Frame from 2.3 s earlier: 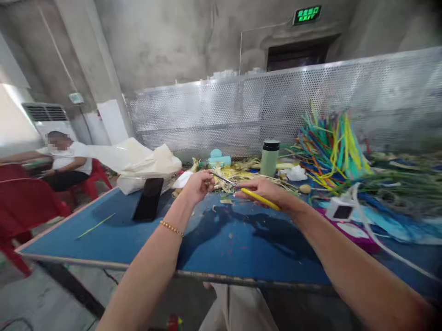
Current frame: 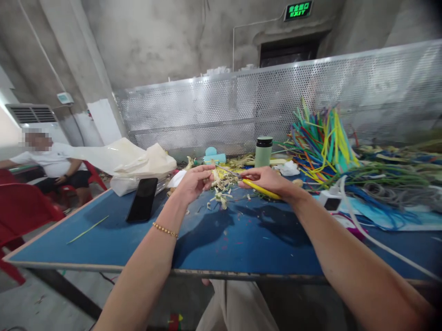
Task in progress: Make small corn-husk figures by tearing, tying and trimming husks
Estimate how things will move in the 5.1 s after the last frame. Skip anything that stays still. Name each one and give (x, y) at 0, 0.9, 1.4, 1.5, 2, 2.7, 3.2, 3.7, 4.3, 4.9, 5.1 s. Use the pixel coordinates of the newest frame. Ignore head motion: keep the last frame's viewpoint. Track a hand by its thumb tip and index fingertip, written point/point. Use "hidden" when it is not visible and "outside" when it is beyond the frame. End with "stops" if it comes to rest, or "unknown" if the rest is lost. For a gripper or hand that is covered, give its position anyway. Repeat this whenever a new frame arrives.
scissors with red and yellow handles: (247, 182) (239, 219) stops
small corn-husk figure: (216, 175) (227, 185) (222, 184) (219, 187) (202, 172) (244, 174) (237, 181) (239, 181) (232, 180) (237, 184) (236, 186)
left hand: (213, 174)/(215, 169) (225, 182)/(223, 182) (222, 183)/(219, 187) (224, 190)/(212, 195) (212, 170)/(211, 172) (249, 180)/(247, 180) (240, 185)/(239, 188) (244, 187)/(243, 191) (231, 180)/(233, 179) (243, 189)/(238, 193) (244, 191)/(238, 195)
right hand: (239, 187)/(239, 179) (235, 190)/(231, 192) (225, 183)/(232, 193) (227, 185)/(236, 195) (245, 194)/(251, 201) (239, 169)/(239, 174) (235, 172)/(237, 180) (240, 169)/(248, 178) (239, 166)/(244, 178) (239, 175)/(249, 184) (238, 177)/(249, 185)

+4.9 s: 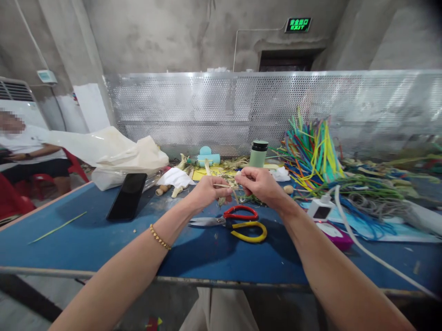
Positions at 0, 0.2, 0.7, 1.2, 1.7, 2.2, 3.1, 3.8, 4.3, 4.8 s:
scissors with red and yellow handles: (230, 222) (230, 222) (230, 222) (230, 222) (230, 222) (230, 223) (245, 193) (249, 191) stops
small corn-husk figure: (232, 187) (231, 188) (235, 193) (233, 189) (223, 186) (207, 169) (208, 167) (213, 169) (217, 172) (218, 177)
left hand: (238, 192)/(233, 196) (239, 194)/(232, 198) (238, 196)/(235, 201) (235, 195)/(230, 202) (227, 183)/(225, 184) (211, 174)/(209, 171) (211, 171)/(211, 170) (214, 174)/(212, 175) (216, 178)/(216, 176) (217, 182)/(219, 178)
right hand: (235, 177)/(244, 187) (234, 179)/(244, 188) (241, 173)/(251, 183) (236, 180)/(245, 187) (239, 174)/(245, 186) (241, 226)/(228, 213) (246, 192)/(238, 179) (241, 198)/(242, 189) stops

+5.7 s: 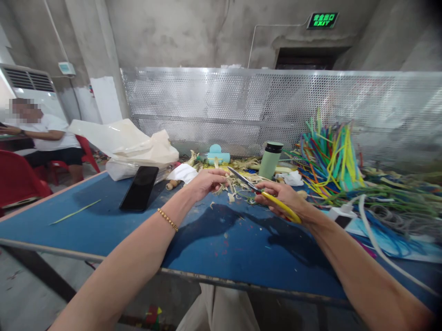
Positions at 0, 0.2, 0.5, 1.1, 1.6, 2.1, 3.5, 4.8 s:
scissors with red and yellow handles: (262, 193) (254, 201) (247, 214) stops
small corn-husk figure: (230, 179) (228, 176) (234, 185) (248, 197) (248, 200) (250, 197) (249, 198) (245, 195)
left hand: (229, 181)/(230, 177) (231, 175)/(230, 172) (237, 179)/(236, 177) (255, 194)/(249, 193) (255, 194)/(246, 197) (256, 199)/(250, 194) (258, 198)/(252, 195) (250, 192)/(243, 196)
right hand: (253, 197)/(253, 191) (248, 204)/(251, 198) (250, 215)/(244, 208) (253, 190)/(252, 194) (253, 196)/(253, 201) (253, 194)/(252, 197) (254, 195)/(253, 199) (256, 188)/(260, 196)

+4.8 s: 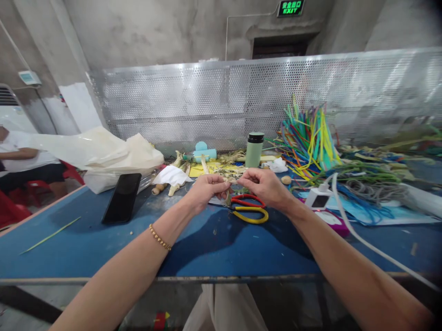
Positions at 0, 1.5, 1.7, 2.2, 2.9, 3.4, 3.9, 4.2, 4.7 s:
scissors with red and yellow handles: (235, 207) (240, 185) (242, 186) (241, 188) (240, 188) (240, 186) (252, 174) (242, 184) (247, 178)
small corn-husk figure: (229, 188) (190, 164) (204, 166) (212, 173) (212, 174) (212, 173) (228, 189) (231, 191) (218, 179)
left hand: (233, 185)/(228, 190) (194, 159)/(191, 161) (204, 162)/(202, 164) (214, 170)/(213, 170) (213, 169)/(213, 171) (213, 170)/(212, 171) (229, 189)/(229, 181) (234, 194)/(233, 192) (219, 179)/(221, 177)
right hand: (239, 180)/(244, 187) (236, 196)/(235, 188) (231, 187)/(238, 192) (229, 188)/(238, 194) (231, 188)/(240, 196) (230, 186)/(241, 194) (238, 178)/(241, 171) (231, 191)/(233, 178) (235, 181)/(238, 179)

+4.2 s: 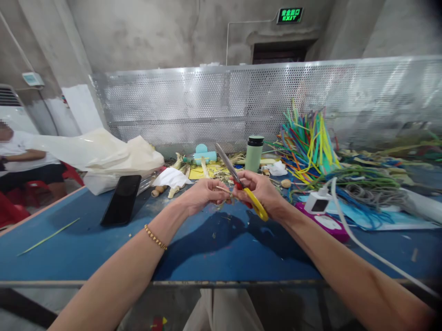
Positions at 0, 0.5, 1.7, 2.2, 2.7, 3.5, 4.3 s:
scissors with red and yellow handles: (242, 187) (246, 181) (243, 193) (243, 193) (243, 193) (246, 206) (246, 206)
small corn-husk figure: (230, 194) (218, 181) (209, 177) (210, 178) (210, 180) (223, 180) (225, 178)
left hand: (234, 197)/(232, 195) (219, 182)/(221, 180) (210, 182)/(215, 181) (211, 183)/(215, 181) (211, 182)/(215, 180) (223, 184)/(224, 180) (223, 181)/(224, 183)
right hand: (231, 194)/(233, 181) (235, 184)/(238, 182) (231, 195)/(236, 195) (230, 193)/(237, 197) (234, 195)/(242, 194) (230, 183)/(229, 177) (231, 169)/(238, 177)

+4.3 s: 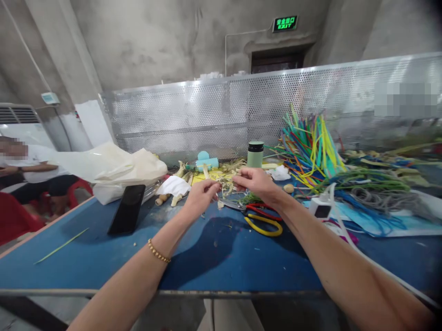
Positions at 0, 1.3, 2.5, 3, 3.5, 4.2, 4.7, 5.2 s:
left hand: (222, 189)/(224, 191) (222, 188)/(220, 190) (229, 195)/(226, 197) (227, 199)/(221, 202) (228, 195)/(225, 199) (226, 193)/(221, 196) (228, 191)/(225, 194) (229, 193)/(225, 197)
right hand: (229, 177)/(237, 184) (220, 189)/(224, 190) (223, 186)/(229, 189) (223, 191)/(229, 195) (223, 187)/(230, 192) (221, 186)/(228, 191) (227, 175)/(228, 185) (224, 187)/(232, 193)

